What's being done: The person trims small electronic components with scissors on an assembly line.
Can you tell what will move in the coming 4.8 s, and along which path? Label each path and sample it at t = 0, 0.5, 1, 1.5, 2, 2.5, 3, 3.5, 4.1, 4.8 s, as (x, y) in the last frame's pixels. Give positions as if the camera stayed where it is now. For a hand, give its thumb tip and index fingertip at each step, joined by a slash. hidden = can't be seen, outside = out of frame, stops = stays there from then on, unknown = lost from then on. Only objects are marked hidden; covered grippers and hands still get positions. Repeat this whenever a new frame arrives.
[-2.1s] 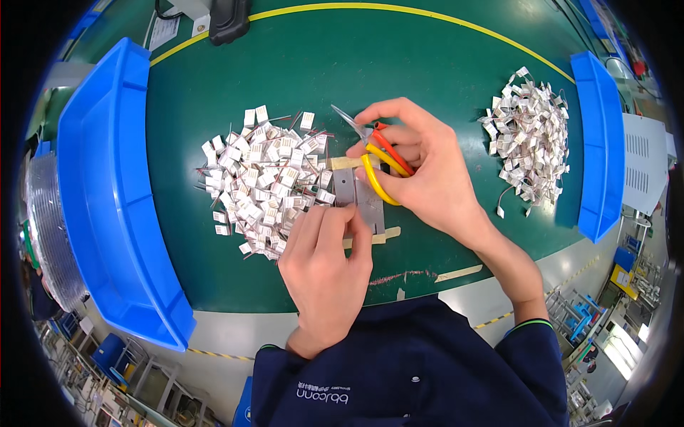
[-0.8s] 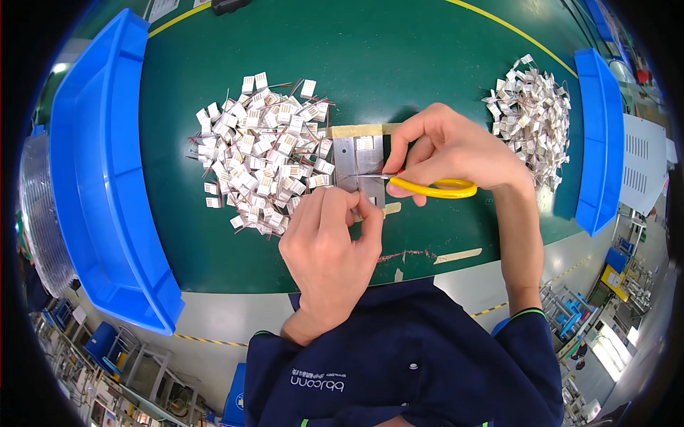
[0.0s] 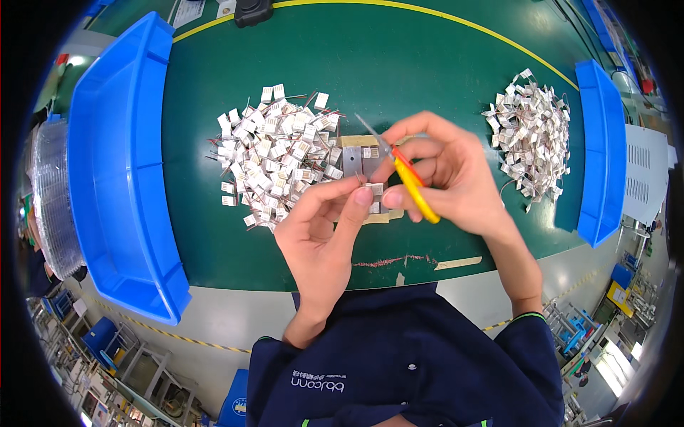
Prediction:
scissors with yellow and red handles: (401, 167) (409, 178) (409, 183) (404, 203) (429, 201) (434, 219) (432, 220) (437, 171) (417, 172) (420, 157)
white connector with wires: (370, 153) (370, 153) (370, 153) (370, 153) (370, 153) (370, 153) (370, 153) (370, 153) (370, 153) (398, 181)
white connector with wires: (374, 189) (380, 183) (382, 186) (377, 202) (382, 219) (386, 238) (381, 241) hidden hidden hidden
left hand: (364, 196)/(358, 180) (364, 191)/(361, 181) (367, 190)/(365, 182) (354, 187)/(360, 187) (367, 200)/(363, 204) (378, 212)/(371, 220) (374, 213)/(369, 229) (318, 180)/(306, 171) (347, 182)/(346, 177) (380, 206)/(369, 182)
right hand: (388, 196)/(387, 144) (386, 193)/(397, 148) (390, 196)/(395, 155) (393, 208)/(391, 169) (417, 211)/(409, 175) (434, 220)/(412, 207) (436, 224)/(414, 209) (429, 170)/(414, 164) (410, 167)/(401, 158) (407, 168)/(396, 148)

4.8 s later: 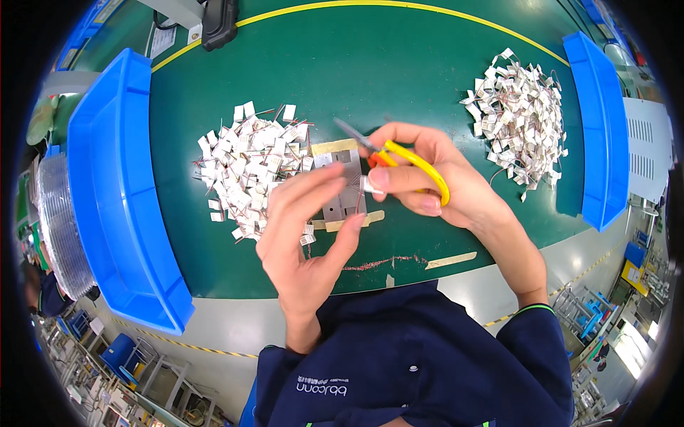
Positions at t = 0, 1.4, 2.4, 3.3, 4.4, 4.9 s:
scissors with yellow and red handles: (391, 157) (389, 180) (410, 216) (428, 187) (541, 95) (408, 186)
white connector with wires: (371, 185) (355, 195) (354, 236) (352, 239) hidden hidden
left hand: (357, 210)/(339, 189) (342, 193)/(341, 186) (343, 215)/(338, 221) (348, 215)/(341, 222) (225, 192)/(216, 181) (386, 225)/(379, 211)
right hand: (376, 171)/(368, 150) (363, 199)/(376, 153) (397, 213)/(385, 200) (417, 187)/(398, 172) (526, 79)/(542, 64) (372, 198)/(381, 162)

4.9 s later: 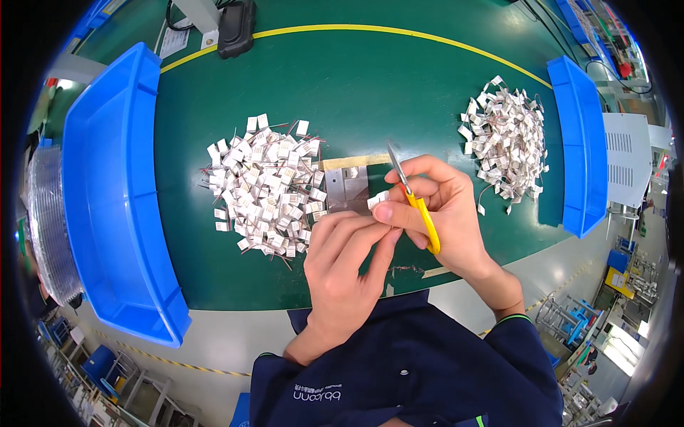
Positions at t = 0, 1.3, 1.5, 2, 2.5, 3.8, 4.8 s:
scissors with yellow and red handles: (414, 200) (373, 162) (370, 162) (365, 153) (373, 145) (397, 202) (380, 209)
white connector with wires: (378, 200) (354, 173) stops
left hand: (391, 236)/(386, 222) (340, 206)/(337, 194) (343, 207)/(340, 195) (342, 214)/(340, 208) (347, 219)/(344, 219) (351, 227)/(345, 230) (342, 212)/(335, 208)
right hand: (382, 210)/(389, 179) (369, 165)/(363, 142) (366, 165)/(359, 141) (354, 169)/(356, 134) (364, 161)/(364, 129) (389, 202)/(380, 201) (362, 220)/(365, 184)

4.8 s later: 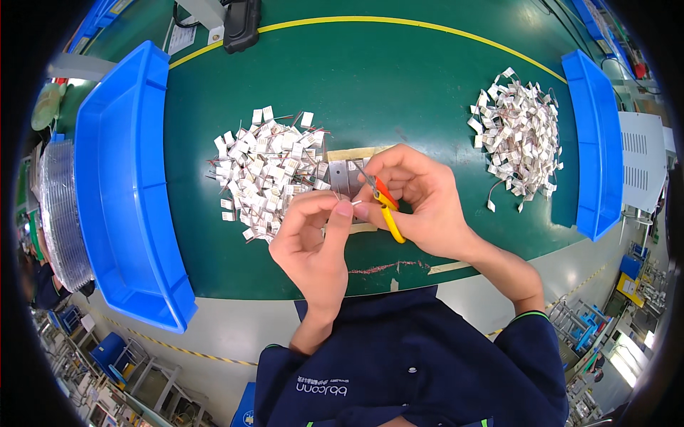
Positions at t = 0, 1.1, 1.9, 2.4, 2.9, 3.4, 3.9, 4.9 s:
scissors with yellow and red handles: (383, 203) (395, 193) (388, 210) (411, 229) (412, 233) (423, 214) (411, 196) (397, 173)
white connector with wires: (355, 165) (355, 165) (355, 165) (355, 165) (355, 165) (355, 165) (355, 165) (369, 189)
white connector with wires: (357, 204) (361, 202) (360, 223) (365, 248) (364, 251) (360, 250) hidden hidden
left hand: (344, 205)/(337, 201) (350, 209)/(345, 196) (350, 209)/(346, 203) (356, 228)/(346, 235) (359, 231)/(348, 236) (354, 232)/(346, 236) (343, 199)/(334, 182) (360, 208)/(353, 201)
right hand: (364, 214)/(367, 177) (371, 208)/(374, 170) (368, 227)/(366, 189) (401, 229)/(388, 217) (404, 231)/(387, 222) (415, 213)/(396, 205) (399, 191)/(386, 187) (378, 188)/(376, 154)

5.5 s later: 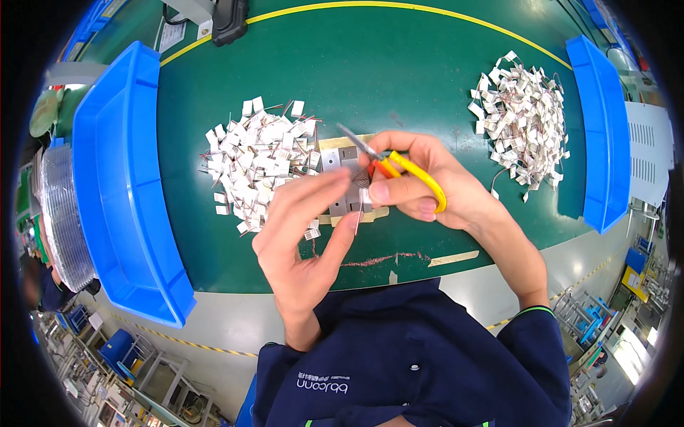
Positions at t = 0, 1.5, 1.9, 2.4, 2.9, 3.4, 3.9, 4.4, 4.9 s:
scissors with yellow and red handles: (393, 165) (382, 205) (407, 216) (405, 222) (409, 202) (486, 105) (478, 114) (456, 169) (400, 184)
white connector with wires: (366, 195) (354, 212) (351, 240) (350, 240) (339, 235) hidden hidden hidden hidden
white connector with wires: hidden hidden hidden hidden hidden hidden (457, 82) (394, 156) (375, 193)
left hand: (351, 210)/(343, 193) (344, 201)/(342, 198) (344, 217)/(337, 221) (344, 217)/(337, 221) (332, 213)/(326, 218) (241, 197)/(238, 192) (252, 193)/(243, 185) (384, 211)/(386, 187) (370, 212)/(362, 210)
right hand: (374, 195)/(362, 164) (365, 221)/(361, 176) (401, 223)/(384, 206) (398, 221)/(380, 211) (405, 203)/(383, 186) (485, 113)/(494, 88) (480, 117)/(482, 90) (438, 196)/(435, 137) (395, 189)/(389, 155)

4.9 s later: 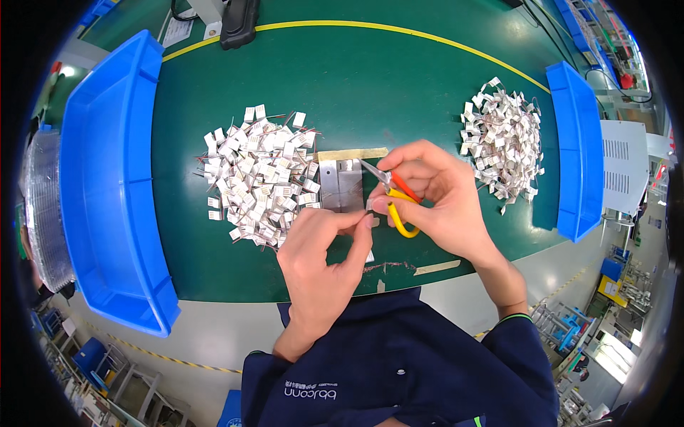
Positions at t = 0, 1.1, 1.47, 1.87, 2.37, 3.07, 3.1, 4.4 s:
scissors with yellow and red handles: (394, 195) (357, 150) (358, 155) (399, 194) (388, 197) (393, 169) (387, 171) (380, 218)
white connector with wires: (373, 203) (344, 165) stops
white connector with wires: (369, 256) hidden hidden hidden hidden (351, 207) (351, 206) (354, 227)
left hand: (364, 222)/(358, 219) (336, 208)/(332, 209) (342, 217)/(335, 221) (340, 216)/(332, 223) (340, 216)/(333, 223) (343, 213)/(335, 199) (342, 211)/(334, 197) (348, 209)/(345, 209)
right hand: (389, 200)/(385, 169) (352, 158)/(354, 130) (355, 159)/(356, 129) (390, 190)/(382, 189) (382, 192)/(374, 194) (374, 189)/(372, 167) (370, 192)/(368, 158) (362, 229)/(358, 200)

